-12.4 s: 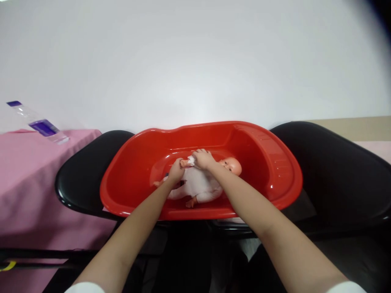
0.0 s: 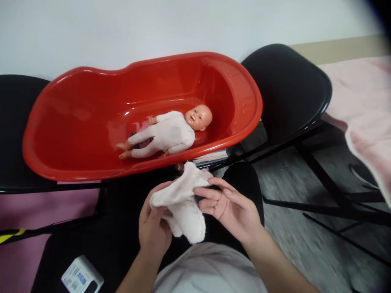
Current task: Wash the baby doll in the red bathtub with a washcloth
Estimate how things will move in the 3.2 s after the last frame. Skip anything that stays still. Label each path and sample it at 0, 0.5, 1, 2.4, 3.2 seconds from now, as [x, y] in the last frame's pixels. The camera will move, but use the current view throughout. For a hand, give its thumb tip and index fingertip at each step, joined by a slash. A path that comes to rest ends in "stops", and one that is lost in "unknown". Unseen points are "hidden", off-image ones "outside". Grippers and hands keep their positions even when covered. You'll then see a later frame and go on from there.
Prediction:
white washcloth: hidden hidden [192, 224] [177, 215] [170, 197]
right hand: [224, 190]/[209, 182] [232, 196]/[212, 186] [217, 204]/[203, 196] [181, 213]/[179, 221] [211, 192]/[205, 194]

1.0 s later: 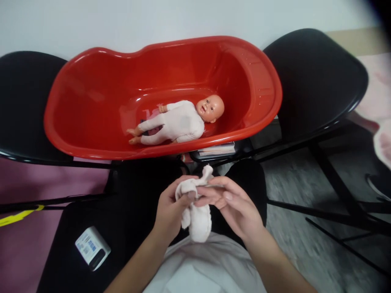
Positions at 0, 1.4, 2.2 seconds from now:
white washcloth: [197, 208] [181, 201] [176, 182]
left hand: [193, 190]/[196, 183] [180, 200]/[180, 206] [165, 180]/[167, 176]
right hand: [224, 191]/[211, 183] [186, 198]/[183, 206] [218, 182]/[211, 183]

